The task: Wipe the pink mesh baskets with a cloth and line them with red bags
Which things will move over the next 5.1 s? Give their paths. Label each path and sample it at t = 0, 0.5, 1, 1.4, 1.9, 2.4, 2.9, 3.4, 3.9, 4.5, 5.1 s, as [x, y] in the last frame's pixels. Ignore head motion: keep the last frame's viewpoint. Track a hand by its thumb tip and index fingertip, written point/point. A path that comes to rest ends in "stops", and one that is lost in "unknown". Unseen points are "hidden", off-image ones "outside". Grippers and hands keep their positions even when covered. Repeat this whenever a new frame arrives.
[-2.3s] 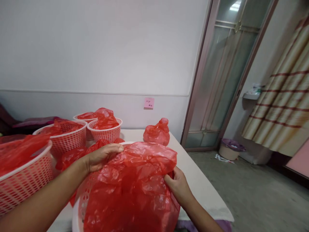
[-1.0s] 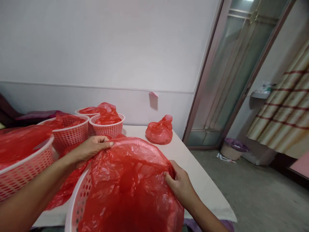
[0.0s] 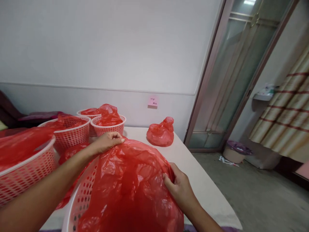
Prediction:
pink mesh basket: [122, 195] [120, 191] [122, 192] [122, 190] [121, 189] [122, 187] [125, 185] [129, 180] [132, 180] [134, 179] [138, 180]
red plastic bag: [133, 188] [129, 185] [132, 185] [131, 185] [129, 183] [128, 181] [131, 178] [134, 175] [137, 175] [137, 173] [140, 173]
left hand: [126, 140]/[119, 143] [127, 139]/[117, 143] [127, 138]/[119, 143] [126, 139]/[120, 143] [126, 139]/[122, 143] [124, 138]/[121, 141] [124, 138]/[123, 138] [127, 137]/[125, 138] [119, 136]/[118, 138] [109, 139]/[109, 143] unknown
right hand: [164, 174]/[163, 172] [163, 173]/[162, 154] [166, 163]/[164, 166] [165, 166]/[167, 172] [169, 154]/[167, 155] [152, 151]/[149, 151] [149, 148]/[148, 147] stops

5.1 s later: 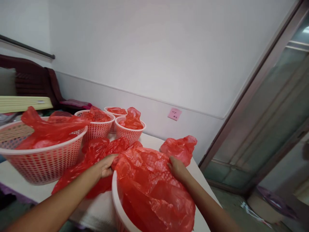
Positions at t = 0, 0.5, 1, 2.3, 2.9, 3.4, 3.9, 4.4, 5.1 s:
pink mesh basket: [152, 197] [152, 200] [152, 200] [149, 198] [145, 203] [150, 205] [151, 202] [151, 201] [151, 199]
red plastic bag: [155, 190] [155, 190] [154, 192] [148, 188] [145, 194] [149, 194] [150, 191] [151, 192] [150, 195]
right hand: [169, 162]/[168, 162] [170, 163]/[168, 162] [169, 162]/[169, 162] [169, 164]/[168, 165] [190, 185]/[182, 192] [199, 223]/outside [198, 207]/[193, 220] [197, 218]/[197, 219] [192, 224]/[193, 227]

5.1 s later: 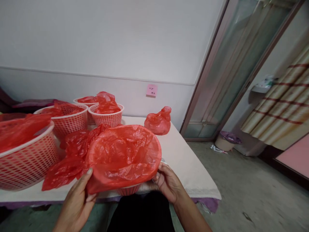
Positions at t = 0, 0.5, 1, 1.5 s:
left hand: [96, 170]/[95, 169] [95, 169]/[95, 167] [95, 169]/[97, 163] [86, 176]/[86, 175]
right hand: [157, 165]/[160, 167] [157, 165]/[159, 167] [152, 166]/[153, 168] [162, 156]/[163, 155]

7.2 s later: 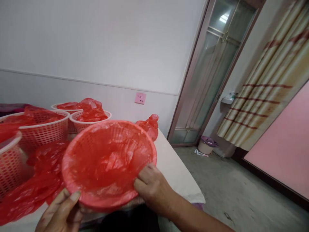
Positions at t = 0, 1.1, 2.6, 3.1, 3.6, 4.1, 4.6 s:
pink mesh basket: [110, 166] [157, 141] [151, 128] stops
red plastic bag: [110, 164] [158, 129] [152, 121] stops
right hand: [134, 184]/[140, 190] [161, 138]/[161, 141] [152, 126]/[151, 126] [150, 126]/[150, 122] [150, 155]/[147, 152] [152, 165]/[151, 165] [154, 166]/[153, 167]

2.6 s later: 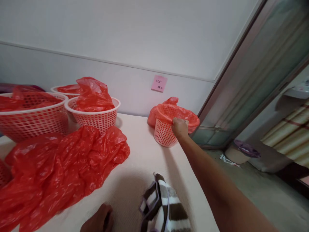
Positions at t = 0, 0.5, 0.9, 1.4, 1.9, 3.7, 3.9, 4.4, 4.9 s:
pink mesh basket with a red bag: [94, 113] [94, 113] [94, 113] [94, 113] [94, 113] [90, 94] [88, 79] [132, 140] [103, 145]
right hand: [175, 123]/[173, 123] [172, 123]/[173, 118] [170, 169]/[165, 163] [173, 184]/[170, 182] [175, 187]/[173, 185] [170, 191]/[167, 188] [170, 191]/[167, 189] stops

